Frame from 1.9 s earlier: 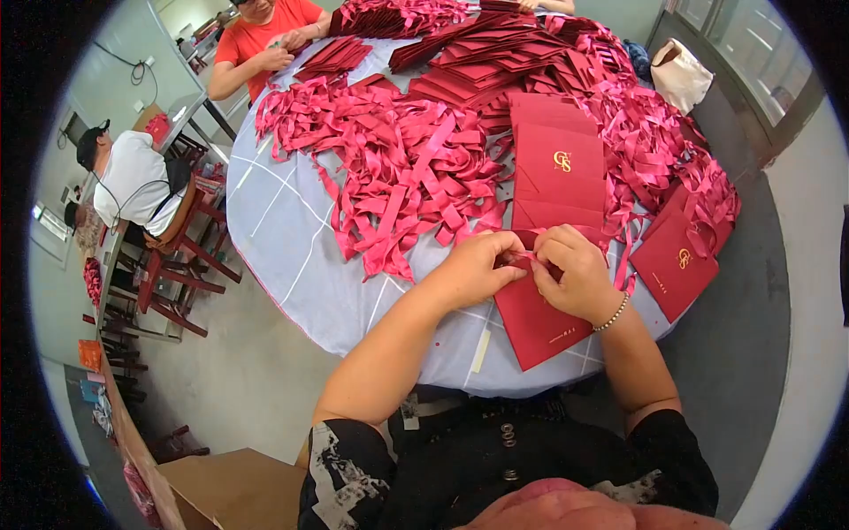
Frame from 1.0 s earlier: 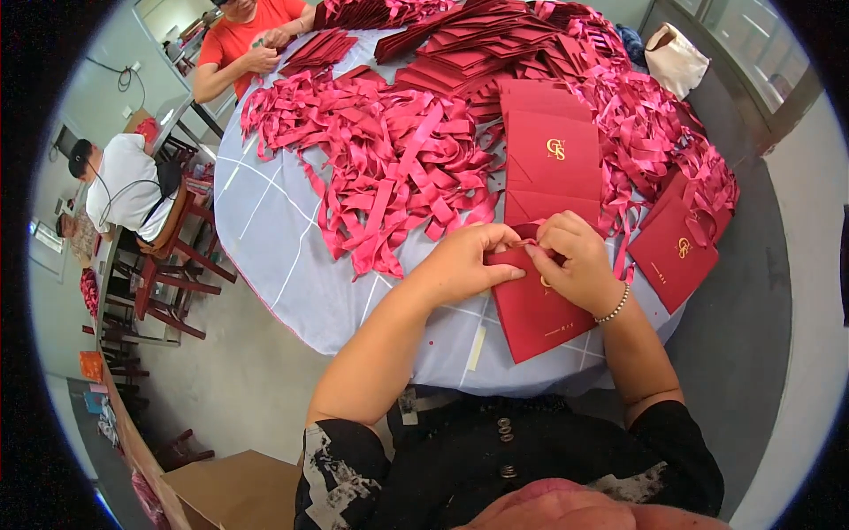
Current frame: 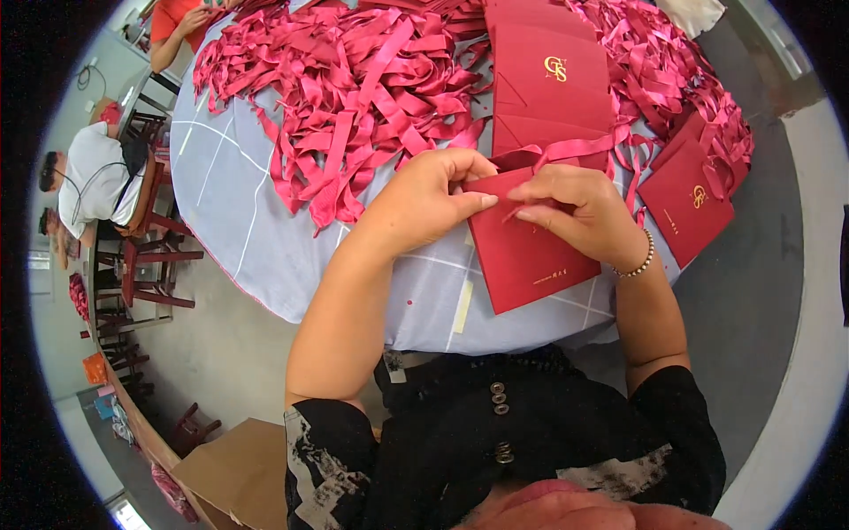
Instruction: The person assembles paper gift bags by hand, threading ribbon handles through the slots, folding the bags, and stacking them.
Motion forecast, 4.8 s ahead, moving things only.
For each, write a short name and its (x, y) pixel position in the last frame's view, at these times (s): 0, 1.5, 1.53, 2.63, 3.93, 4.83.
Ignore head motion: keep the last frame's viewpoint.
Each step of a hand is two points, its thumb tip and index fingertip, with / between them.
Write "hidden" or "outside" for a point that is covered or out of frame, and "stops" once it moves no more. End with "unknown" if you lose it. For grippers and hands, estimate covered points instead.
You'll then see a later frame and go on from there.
red paper gift bag: (531, 241) (541, 249) (538, 247) (552, 262) (522, 256) (526, 271)
pink satin ribbon handle: (584, 147) (520, 185) (515, 184) hidden (542, 216) (563, 256)
left hand: (489, 205)/(495, 185) (509, 203)/(511, 188) (508, 202)/(509, 185) (550, 235)/(544, 231) (473, 216)/(474, 196) (523, 242)/(513, 223)
right hand: (528, 208)/(519, 195) (528, 190)/(533, 192) (527, 191)/(532, 193) (555, 196)/(554, 179) (592, 243)/(602, 228) (623, 245)/(628, 228)

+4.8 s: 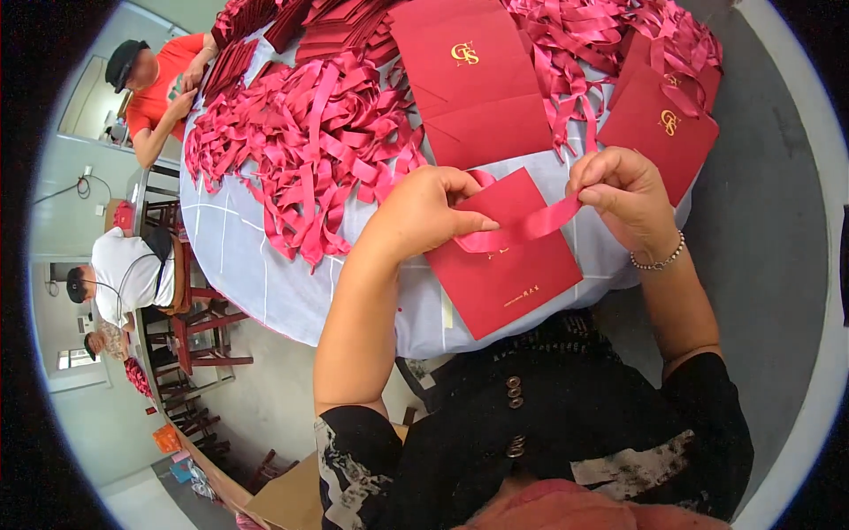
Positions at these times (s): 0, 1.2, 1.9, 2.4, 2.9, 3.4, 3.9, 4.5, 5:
red paper gift bag: (504, 254) (498, 249) (497, 252) (500, 258) (488, 255) (493, 258) (498, 269) (500, 297) (531, 279)
pink satin ribbon handle: (523, 231) (503, 234) (498, 231) (495, 228) (492, 226) (510, 229) (489, 249) (498, 287) (501, 234)
left hand: (491, 227)/(479, 212) (485, 210)/(476, 205) (485, 207)/(474, 201) (481, 216)/(474, 207) (474, 204)/(468, 197) (482, 214)/(475, 203) (482, 210)/(486, 208) (471, 228)/(474, 221) (452, 183)/(452, 162)
right hand: (584, 201)/(583, 182) (518, 196)/(512, 175) (509, 190)/(514, 185) (506, 176)/(501, 174) (504, 188)/(499, 175) (507, 199)/(502, 181) (513, 232)/(516, 205) (515, 235)/(538, 213) (508, 168)/(546, 185)

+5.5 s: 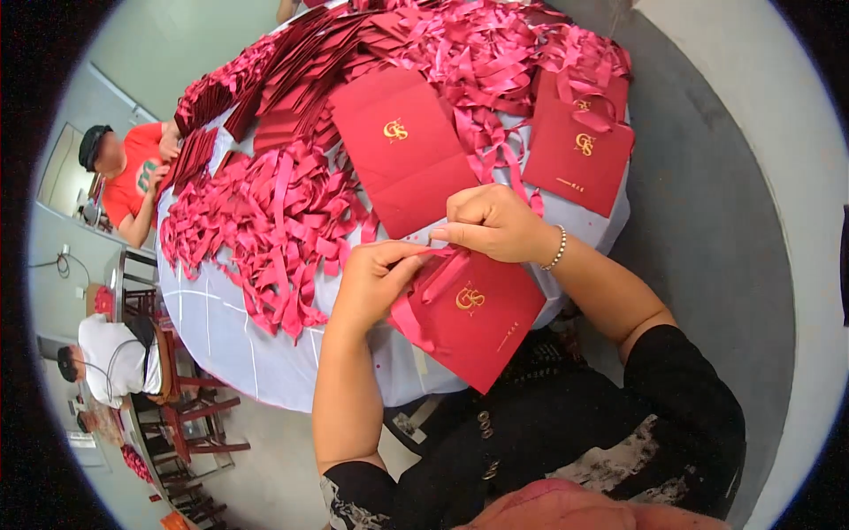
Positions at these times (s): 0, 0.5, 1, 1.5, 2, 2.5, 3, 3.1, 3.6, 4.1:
red paper gift bag: (471, 314) (589, 141) (582, 148) stops
red paper gift bag: (402, 142) (402, 142) (402, 142) (402, 141) (374, 166) (433, 287) (438, 287) (441, 286) (447, 289) (447, 291)
pink satin ribbon handle: (438, 281) (577, 101) stops
pink satin ribbon handle: hidden (530, 200) (530, 200) (505, 174) (514, 202) (515, 198) (483, 221) (487, 211) (410, 245) (399, 248)
left hand: (421, 260)/(425, 251) (412, 239)/(414, 229) (405, 236)/(405, 229) (396, 201)/(374, 167) (359, 169)/(353, 169) (422, 287)/(412, 287) (415, 284)/(383, 252) (418, 282)/(387, 256) (426, 267)/(399, 250) (424, 266)/(398, 250)
right hand: (440, 232)/(474, 236) (616, 98)/(629, 97) (563, 176)/(558, 159) (502, 227)/(507, 219) (529, 241)/(527, 230) (521, 229)/(529, 220) (494, 264)/(470, 253) (490, 268)/(474, 262) (432, 240)/(411, 241) (416, 248)/(417, 243)

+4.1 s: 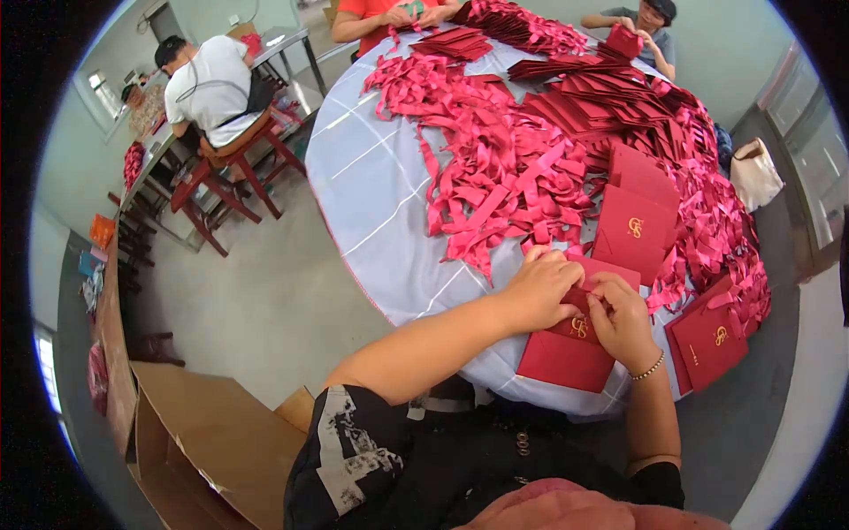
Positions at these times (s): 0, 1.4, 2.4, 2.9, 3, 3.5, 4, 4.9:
pink satin ribbon handle: (588, 289) (594, 289) (649, 308) (639, 309) (647, 311) stops
right hand: (594, 300)/(598, 298) (595, 296)/(601, 295) (575, 303)/(580, 297) (573, 310)/(577, 306) (579, 307)/(582, 306) (580, 303)/(580, 303) (584, 311)/(586, 305) (587, 307)/(594, 301)

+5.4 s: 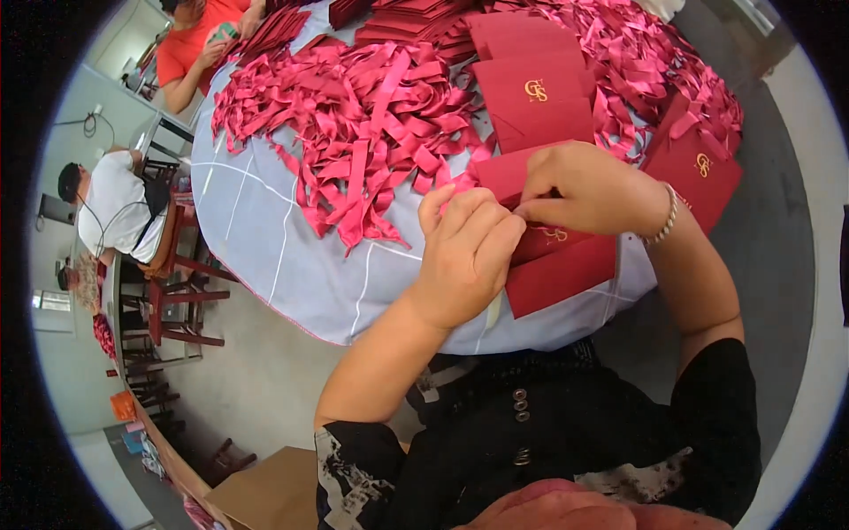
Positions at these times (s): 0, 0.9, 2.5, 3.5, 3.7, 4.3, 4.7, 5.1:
red paper gift bag: (557, 254) (547, 228) (531, 240) (534, 261) (533, 262) (533, 256) (548, 250) (548, 258)
pink satin ribbon handle: (520, 212) (521, 173) (552, 145) (547, 229) (546, 236) (537, 224) (565, 221) (564, 229)
left hand: (506, 237)/(517, 222) (501, 232)/(482, 215) (538, 167)/(532, 148) (529, 205)/(517, 196) (527, 206)/(518, 199) (520, 205)/(513, 193) (521, 205)/(518, 208) (530, 215)/(527, 214)
right hand: (531, 214)/(535, 207) (522, 130)/(538, 134) (568, 96)/(573, 102) (553, 200)/(556, 196) (551, 196)/(552, 195) (541, 198)/(554, 193) (546, 174)/(546, 163) (544, 186)/(542, 177)

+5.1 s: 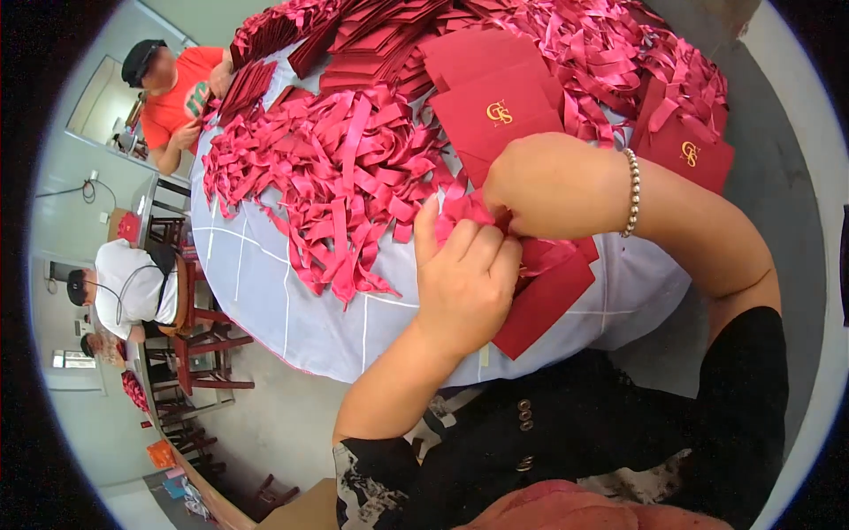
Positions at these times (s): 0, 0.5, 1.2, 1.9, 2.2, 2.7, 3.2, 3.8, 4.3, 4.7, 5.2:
red paper gift bag: (537, 285) (552, 298) (537, 308) (495, 259) (506, 274) (511, 278) (525, 272) (522, 265) (526, 268) (527, 269) (531, 259)
pink satin ribbon handle: (547, 257) (525, 222) (509, 208) (476, 184) (497, 186) (476, 182) (470, 186) (502, 178) (491, 171) (495, 167) (478, 188)
pink satin ribbon handle: hidden hidden hidden (578, 169) (585, 160) (521, 211) (514, 205) (494, 230) (491, 223) (493, 223) (501, 214)
left hand: (508, 251)/(505, 250) (526, 277)/(526, 274) (516, 257)/(513, 251) (383, 185)/(385, 170) (480, 230)/(465, 195) (492, 250)/(485, 214) (497, 255)/(485, 226) (487, 245)/(476, 222) (481, 240)/(470, 220) (482, 238)/(475, 221) (486, 238)/(485, 213)
right hand: (520, 216)/(517, 207) (496, 183)/(488, 189) (482, 157)/(465, 160) (589, 180)/(578, 171) (587, 155)/(588, 150) (517, 225)/(513, 216) (527, 214)/(531, 209) (504, 233)/(502, 223) (496, 222)/(501, 220) (493, 224)/(499, 221) (505, 217)/(517, 206)

